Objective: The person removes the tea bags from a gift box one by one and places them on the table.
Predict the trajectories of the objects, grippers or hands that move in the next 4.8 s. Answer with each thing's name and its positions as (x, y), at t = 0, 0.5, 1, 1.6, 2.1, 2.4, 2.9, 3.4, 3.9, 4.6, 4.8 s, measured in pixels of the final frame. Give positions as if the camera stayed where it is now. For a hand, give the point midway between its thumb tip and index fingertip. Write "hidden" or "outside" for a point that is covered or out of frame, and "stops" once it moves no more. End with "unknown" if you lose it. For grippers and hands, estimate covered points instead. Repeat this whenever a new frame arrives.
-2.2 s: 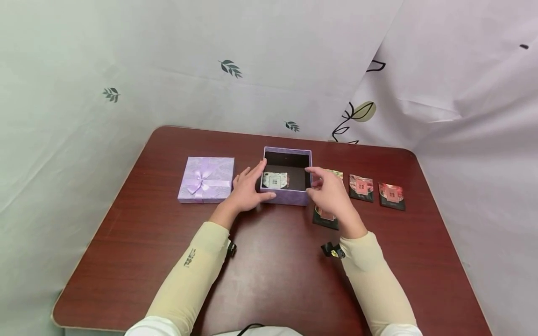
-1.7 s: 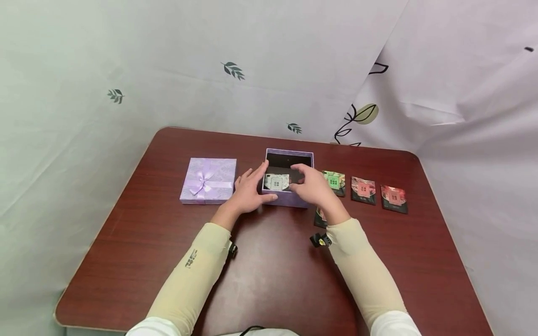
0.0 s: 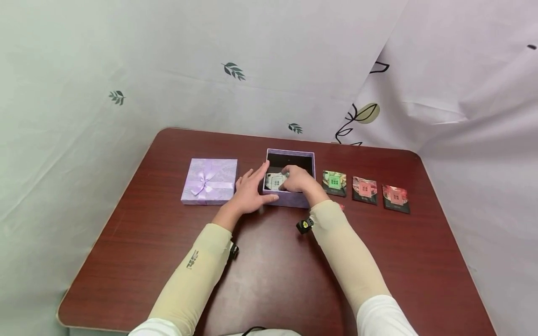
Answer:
white and black tea bag: (276, 182) (276, 180) (278, 177) (283, 174) (288, 170) (293, 169) (302, 172) (312, 177) (323, 185) (345, 198) (349, 202)
right hand: (277, 180) (276, 178) (279, 174) (283, 170) (291, 165) (296, 165) (306, 168) (318, 175) (330, 183) (353, 197) (357, 200)

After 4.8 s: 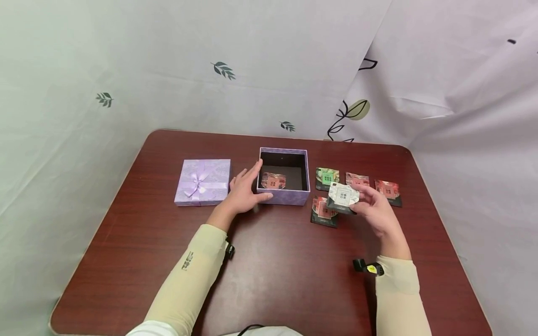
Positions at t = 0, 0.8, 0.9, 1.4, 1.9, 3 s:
white and black tea bag: (342, 198) (355, 211) (355, 212) (358, 216) (357, 215) (351, 220)
right hand: (350, 196) (363, 209) (364, 210) (365, 216) (365, 218) (333, 178)

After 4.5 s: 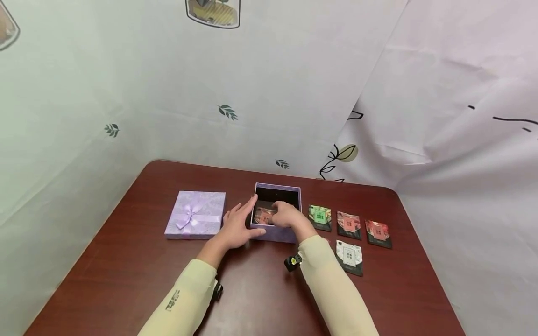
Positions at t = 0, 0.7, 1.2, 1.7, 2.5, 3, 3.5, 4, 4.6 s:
red and black tea bag: (263, 216) (262, 216) (263, 216) (262, 213) (269, 207) (275, 204) (286, 204) (300, 207) (330, 218)
right hand: (265, 214) (264, 214) (262, 217) (264, 211) (270, 203) (276, 201) (288, 201) (305, 205) (337, 216)

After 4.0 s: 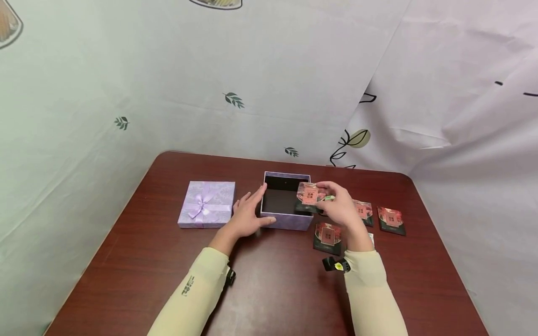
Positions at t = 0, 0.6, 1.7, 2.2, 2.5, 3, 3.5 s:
red and black tea bag: (309, 197) (340, 207) (367, 225) (382, 236) (389, 243) (391, 251) (391, 250)
right hand: (314, 195) (348, 205) (376, 223) (393, 235) (400, 243) (402, 252) (399, 253)

